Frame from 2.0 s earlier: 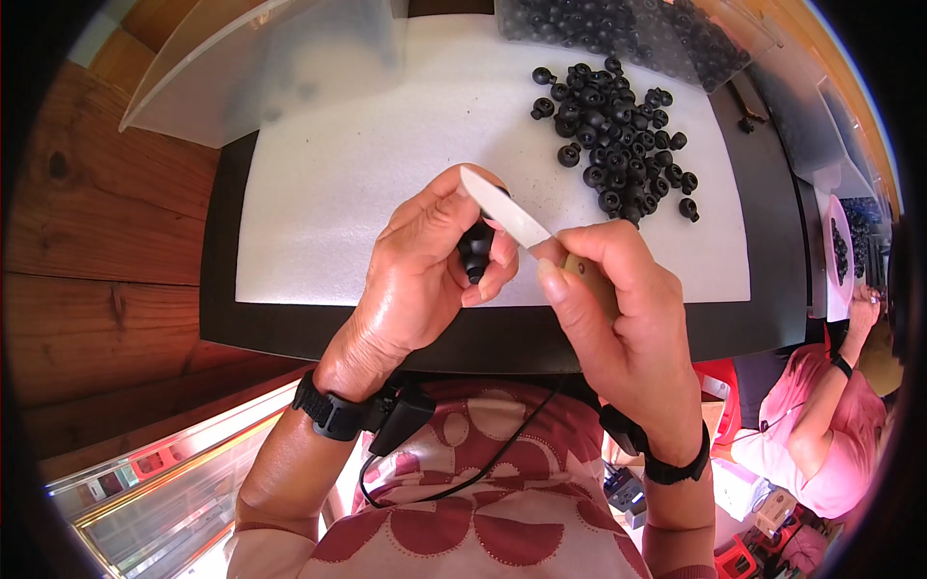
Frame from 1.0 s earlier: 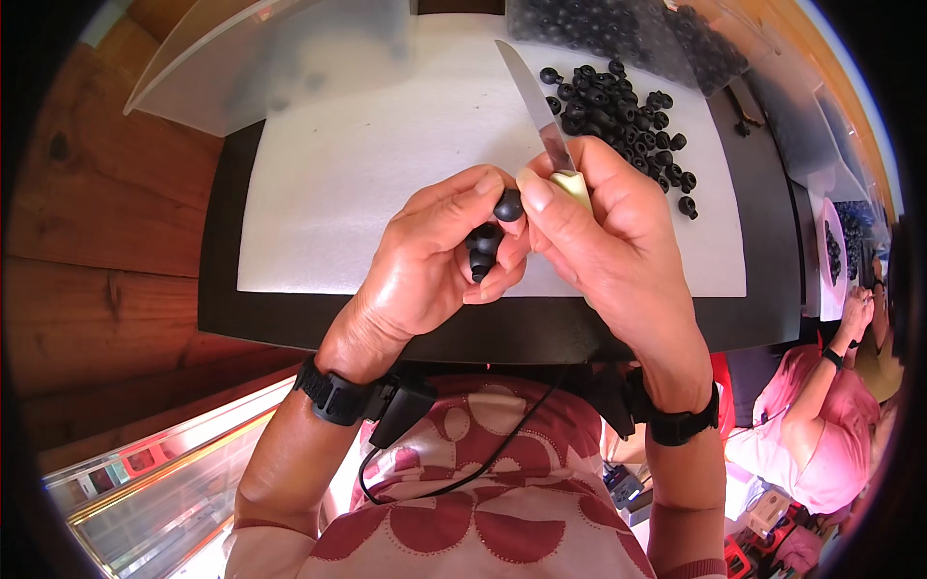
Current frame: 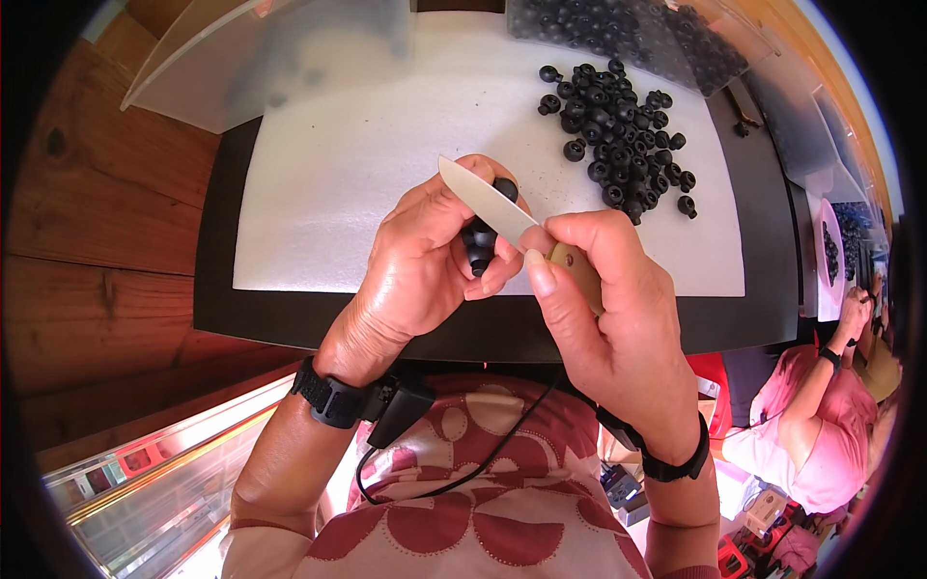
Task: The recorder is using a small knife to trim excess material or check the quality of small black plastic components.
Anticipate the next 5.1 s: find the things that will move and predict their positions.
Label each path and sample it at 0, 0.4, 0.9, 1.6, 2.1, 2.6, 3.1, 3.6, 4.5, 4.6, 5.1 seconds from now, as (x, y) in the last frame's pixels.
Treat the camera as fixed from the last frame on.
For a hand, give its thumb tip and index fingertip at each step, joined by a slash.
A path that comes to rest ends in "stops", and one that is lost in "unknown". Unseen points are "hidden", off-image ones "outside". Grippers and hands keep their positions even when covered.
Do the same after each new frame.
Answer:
small knife with pale handle: (524, 232) (525, 234) (528, 231) (532, 229) (531, 231) (549, 176) (534, 238) (544, 205) (555, 141) (558, 122) (635, 163)
black plastic ball component: (504, 190) (503, 189) (505, 188) (508, 189) (510, 193) (510, 199) (507, 193) (515, 212) (500, 211) (497, 207) hidden
black plastic ball component: (479, 234) (478, 234) (479, 232) (483, 233) (483, 235) (487, 234) (483, 236) (492, 241) (476, 242) (469, 242) outside
black plastic ball component: (479, 258) (480, 257) (481, 257) (482, 257) (483, 259) (485, 260) (481, 261) (486, 264) (469, 269) (460, 268) (201, 27)
left hand: (468, 164)/(497, 215) (465, 160)/(501, 215) (465, 159)/(506, 209) (469, 163)/(504, 205) (471, 158)/(508, 205) (479, 161)/(507, 210) (472, 169)/(514, 198) (485, 168)/(517, 209) (462, 162)/(515, 208) (450, 139)/(508, 190) outside
right hand: (547, 263)/(558, 241) (546, 265)/(557, 243) (548, 263)/(561, 240) (550, 261)/(562, 238) (550, 261)/(560, 244) (572, 220)/(579, 213) (554, 267)/(559, 247) (562, 242)/(567, 227) (525, 188)/(537, 198) (534, 179)/(541, 198) (607, 222)/(604, 225)

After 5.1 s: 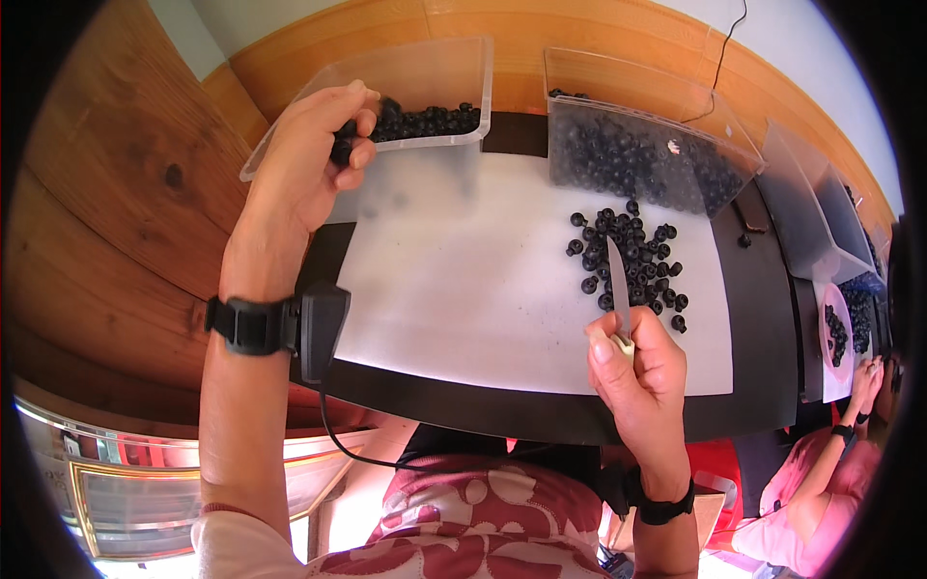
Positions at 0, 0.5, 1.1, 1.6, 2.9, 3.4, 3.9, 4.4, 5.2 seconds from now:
small knife with pale handle: (620, 301) (612, 289) (579, 296) (613, 296) (615, 296) (599, 303) (607, 296) (569, 356) (567, 351)
black plastic ball component: (346, 130) (533, 307) (556, 320) (582, 311) (566, 341) (568, 331) (562, 333) (555, 324) (556, 324)
black plastic ball component: (340, 152) (512, 337) (531, 354) (542, 362) (537, 368) (532, 366) stops
left hand: (363, 83)/(373, 106) (540, 252)/(567, 285) (558, 269)/(585, 305) (575, 306)/(589, 298) (555, 308)/(577, 337) (555, 304)/(565, 340) (545, 307)/(568, 332) (532, 301)/(553, 334) (532, 306)/(552, 335)
right hand: (596, 340)/(597, 342) (592, 331)/(597, 326) (555, 329)/(557, 312) (585, 323)/(585, 327) (581, 335)/(577, 323) (572, 342)/(574, 326) (587, 334)/(593, 328) (573, 379)/(588, 362) (572, 371)/(583, 357)

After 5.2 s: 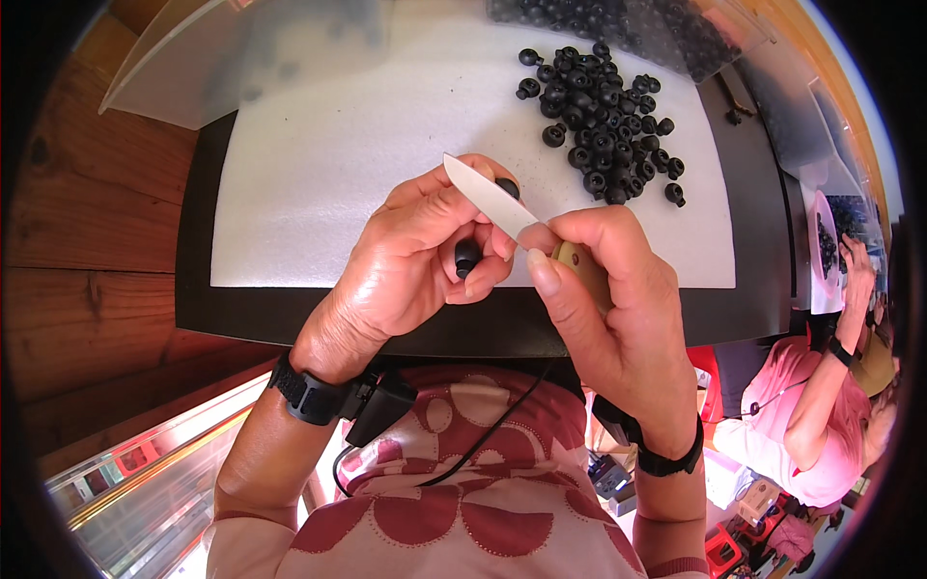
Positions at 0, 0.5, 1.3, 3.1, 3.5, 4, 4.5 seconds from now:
small knife with pale handle: (527, 230) (540, 185) (531, 237) (589, 216) (538, 164) (588, 147) (605, 156)
black plastic ball component: (505, 190) (518, 214) (501, 190) hidden hidden hidden hidden
black plastic ball component: (466, 256) (474, 265) (466, 257) (449, 125) (529, 177) (545, 176) (542, 201)
left hand: (463, 163)/(501, 208) (481, 163)/(513, 211) (464, 163)/(500, 211) (422, 86)/(470, 46) (505, 141)/(549, 120) (552, 175)/(566, 155) (511, 166)/(545, 197)
right hand: (540, 261)/(554, 239) (553, 230)/(562, 217) (542, 272)/(562, 254) (532, 217)/(555, 193) (516, 200)/(537, 161) (555, 194)/(552, 177) (562, 211)/(558, 202)

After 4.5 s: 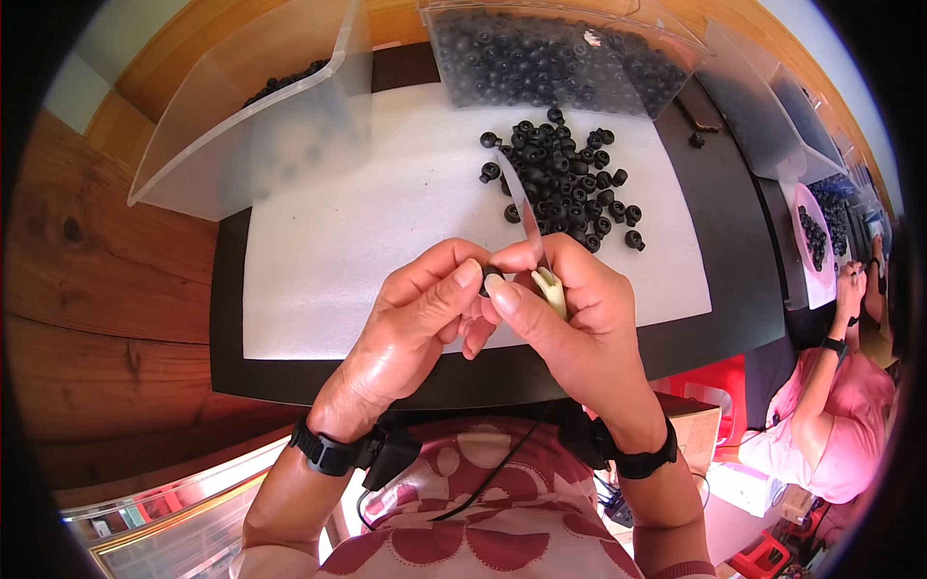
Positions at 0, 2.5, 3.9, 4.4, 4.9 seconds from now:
small knife with pale handle: (533, 234) (494, 302) (504, 255) (518, 232) (625, 260)
black plastic ball component: (490, 279) (471, 266) (473, 277) (396, 213) hidden
left hand: (461, 256)/(498, 273) (440, 242)/(472, 270) (448, 248)/(487, 272) (344, 180)/(398, 216) (314, 112)/(325, 101)
right hand: (501, 287)/(502, 278) (509, 333)/(523, 307) (492, 290)/(516, 273) (510, 289)/(519, 289) (608, 302)/(610, 289)

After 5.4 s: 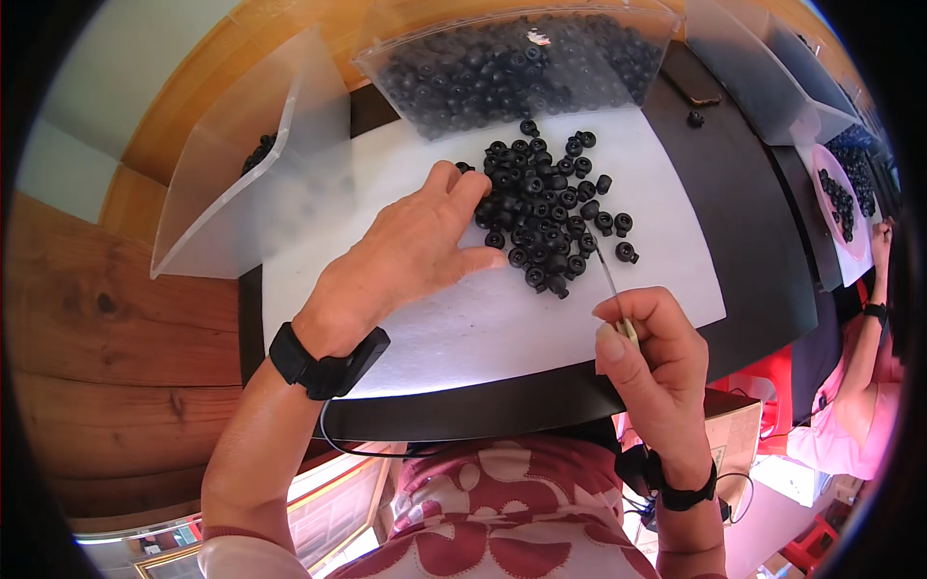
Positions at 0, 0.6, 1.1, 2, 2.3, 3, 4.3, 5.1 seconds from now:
small knife with pale handle: (614, 292) (574, 295) (558, 323) (501, 303) (436, 290) (468, 251) (418, 270) (456, 294)
handful of black plastic components: (490, 220) (488, 209) (483, 191) (373, 257) (393, 298) (427, 327) hidden (421, 356)
left hand: (489, 258)/(478, 196) (495, 242)/(483, 215) (483, 231)/(478, 209) (360, 224)/(381, 219) (379, 259)/(400, 258) (391, 290)/(423, 286) (392, 305)/(420, 309) (410, 299)/(440, 312)
right hand: (596, 337)/(601, 319) (572, 343)/(581, 327) (557, 359)/(565, 340) (496, 338)/(517, 320) (432, 306)/(452, 289) (443, 301)/(459, 296) (451, 318)/(452, 299) (459, 326)/(460, 304)

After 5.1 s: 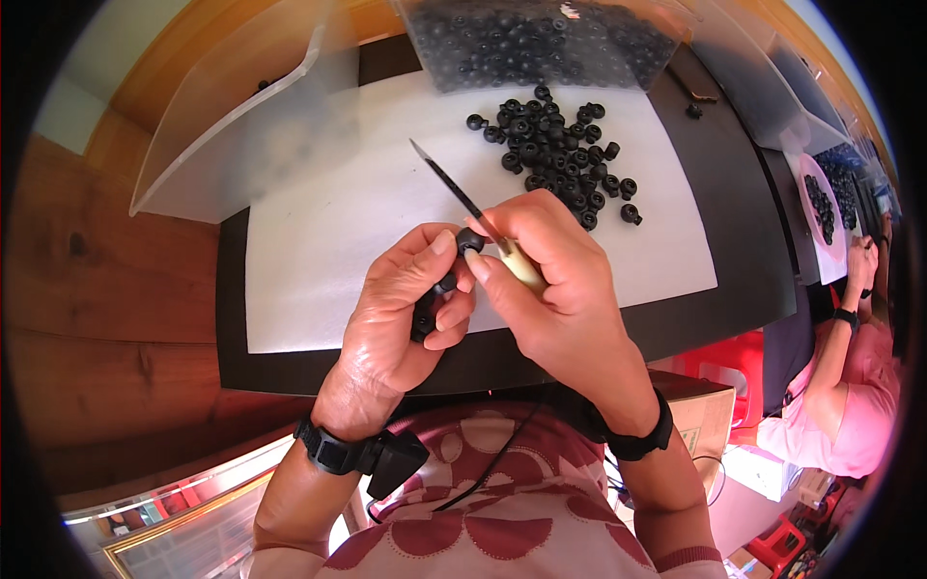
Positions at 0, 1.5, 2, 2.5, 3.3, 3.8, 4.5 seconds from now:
small knife with pale handle: (484, 223) (504, 190) (508, 194) (510, 193) (504, 292) stops
left hand: (434, 226)/(460, 245) (437, 225)/(481, 251) (448, 225)/(486, 251) (446, 231)/(491, 264) (438, 234)/(472, 261) (434, 233)/(473, 256) (436, 235)/(475, 249)
right hand: (483, 257)/(488, 233) (476, 246)/(484, 244) (485, 243)/(491, 247) (489, 241)/(492, 243) (516, 323)/(524, 293) stops

